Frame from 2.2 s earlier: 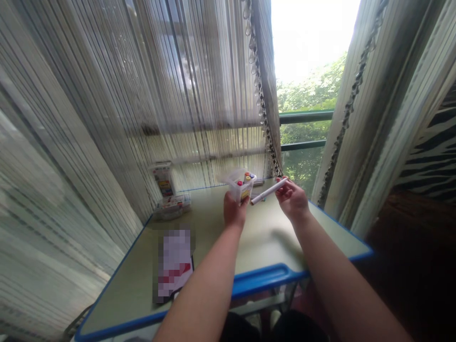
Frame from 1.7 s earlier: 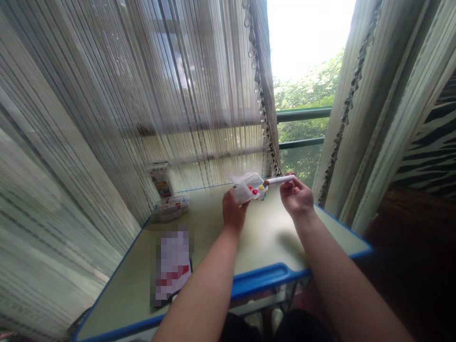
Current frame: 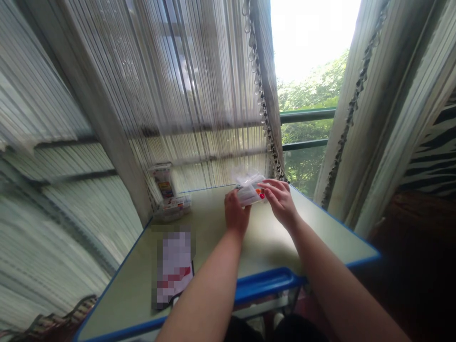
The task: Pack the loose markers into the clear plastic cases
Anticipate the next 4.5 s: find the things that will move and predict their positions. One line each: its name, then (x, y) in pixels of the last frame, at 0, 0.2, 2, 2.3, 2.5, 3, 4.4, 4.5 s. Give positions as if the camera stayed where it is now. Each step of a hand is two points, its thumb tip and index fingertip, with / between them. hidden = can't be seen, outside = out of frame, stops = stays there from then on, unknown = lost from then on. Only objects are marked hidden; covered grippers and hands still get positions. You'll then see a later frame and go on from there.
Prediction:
clear plastic marker case with open lid: (250, 192) (250, 191) (233, 191) (234, 190) (232, 189) stops
white marker with light blue cap: hidden hidden (255, 197) (257, 195) (262, 192) (266, 196) (271, 194) (272, 195)
left hand: (248, 200)/(239, 189) (251, 200)/(240, 189) (239, 198)/(230, 195) (239, 198)/(228, 194) (240, 197)/(217, 189) (254, 207)/(253, 202) (259, 204)/(258, 210) (260, 205)/(259, 211)
right hand: (266, 189)/(257, 185) (266, 189)/(260, 183) (265, 204)/(262, 201) (270, 195)/(267, 194) (275, 187)/(274, 187) (280, 182)/(278, 188) (287, 184)/(286, 185) (287, 184)/(287, 185)

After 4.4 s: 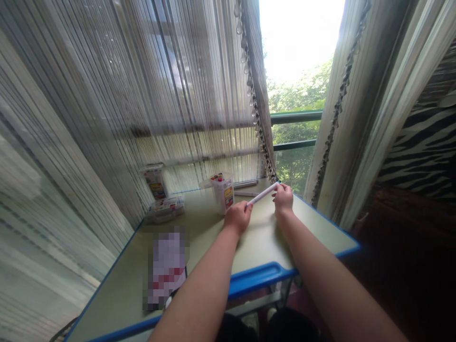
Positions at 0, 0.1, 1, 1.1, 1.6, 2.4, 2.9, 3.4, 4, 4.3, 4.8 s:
clear plastic marker case with open lid: (224, 194) (224, 194) (224, 194) (224, 194) (224, 194) (224, 194) (224, 194) (224, 192) (228, 189) (236, 192) (241, 192)
white marker with light blue cap: (263, 194) (264, 194) (259, 197) (260, 197) (264, 196) (261, 196) (259, 196) (262, 193) (264, 184) (265, 183) (251, 187)
left hand: (251, 204)/(250, 210) (252, 204)/(251, 210) (245, 206)/(247, 203) (247, 207)/(246, 202) (250, 203)/(250, 208) (249, 204)/(249, 202) (248, 203)/(248, 199) (232, 198)/(214, 191) (233, 202)/(223, 195) (229, 202)/(225, 193) (230, 202)/(228, 193)
right hand: (278, 183)/(277, 184) (278, 183)/(278, 184) (274, 186)/(272, 181) (275, 185)/(275, 180) (277, 189)/(277, 185) (277, 191)/(275, 186) (274, 192)/(274, 188) (276, 192)/(277, 190) (283, 179)/(284, 180) (287, 177)/(288, 178) (258, 187)/(259, 185)

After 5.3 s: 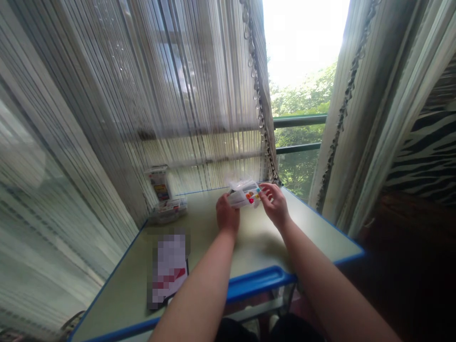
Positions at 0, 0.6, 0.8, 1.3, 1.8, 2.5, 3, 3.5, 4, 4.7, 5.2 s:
clear plastic marker case with open lid: (244, 196) (242, 196) (244, 195) (245, 194) (244, 194) (238, 193) (232, 193) (228, 193) stops
white marker with green cap: (246, 201) (246, 201) (246, 201) (246, 201) (246, 201) (246, 205) (254, 194) (258, 195) (255, 208) (213, 214) (230, 212)
left hand: (234, 206)/(231, 195) (235, 206)/(230, 195) (236, 205)/(231, 195) (236, 205)/(230, 195) (236, 205)/(229, 195) (232, 207)/(226, 198) (235, 205)/(225, 198) (233, 204)/(222, 198) (251, 205)/(245, 192) (252, 203)/(250, 198) (255, 205)/(253, 202)
right hand: (260, 192)/(259, 187) (260, 194)/(255, 192) (257, 194)/(255, 190) (265, 193)/(260, 189) (257, 209)/(254, 203) (257, 206)/(255, 204) (266, 194)/(262, 192) (268, 195)/(267, 198) (261, 198)/(262, 203) (254, 202)/(252, 198) (252, 203)/(251, 201)

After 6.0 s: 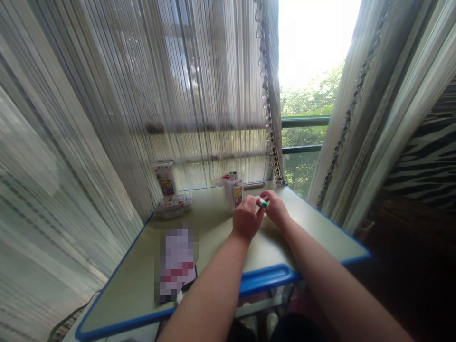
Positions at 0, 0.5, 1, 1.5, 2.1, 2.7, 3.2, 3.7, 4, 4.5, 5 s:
white marker with green cap: (263, 202) (262, 203) (262, 205) (257, 201) (247, 195) stops
left hand: (263, 203)/(260, 202) (263, 204)/(260, 205) (263, 209)/(263, 201) (260, 203)/(257, 202) (248, 192)/(246, 196) (250, 191)/(247, 193) (249, 190)/(245, 197) (247, 193)/(247, 196) (248, 191)/(246, 195) stops

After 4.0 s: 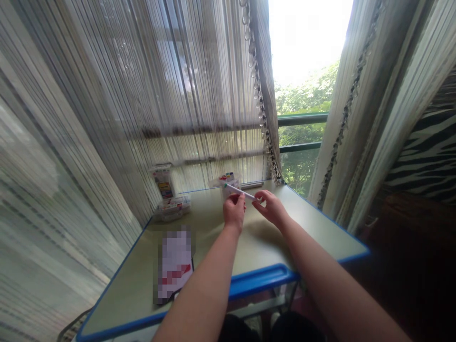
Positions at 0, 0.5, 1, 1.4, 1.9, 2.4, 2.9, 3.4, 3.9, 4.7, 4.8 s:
clear plastic marker case with open lid: (229, 186) (229, 186) (229, 186) (229, 186) (232, 191) (228, 191) (237, 192) (241, 194) (248, 194) stops
white marker with green cap: (242, 192) (240, 193) (242, 194) (251, 181) (248, 180) (252, 179) (251, 183) (256, 186) (257, 189) (251, 191) (250, 191)
left hand: (245, 191)/(244, 195) (246, 192)/(245, 195) (248, 193)/(244, 198) (233, 193)/(220, 192) (237, 200)/(225, 194) (232, 199)/(221, 192) (232, 200)/(226, 192) (229, 203)/(226, 191) (233, 204)/(234, 192) stops
right hand: (254, 202)/(253, 198) (254, 199)/(250, 198) (252, 202)/(251, 202) (259, 193)/(255, 191) (263, 189)/(258, 186) (269, 187)/(265, 182) (273, 189)/(267, 184) (276, 189)/(270, 186) (264, 191)/(264, 185) (257, 194)/(253, 191) (257, 195)/(253, 192)

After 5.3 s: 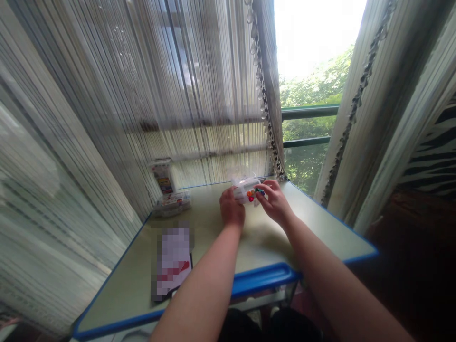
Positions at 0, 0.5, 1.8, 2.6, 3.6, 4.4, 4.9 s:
clear plastic marker case with open lid: (246, 192) (244, 186) (241, 188) (232, 188) hidden (235, 189) (236, 188)
left hand: (235, 201)/(236, 189) (239, 200)/(233, 186) (243, 197)/(235, 190) (235, 200)/(226, 191) unknown
right hand: (256, 193)/(253, 189) (261, 189)/(260, 183) (257, 195)/(255, 197) (252, 190)/(253, 181) (244, 189)/(241, 183) (236, 195)/(237, 189) (239, 194)/(240, 189)

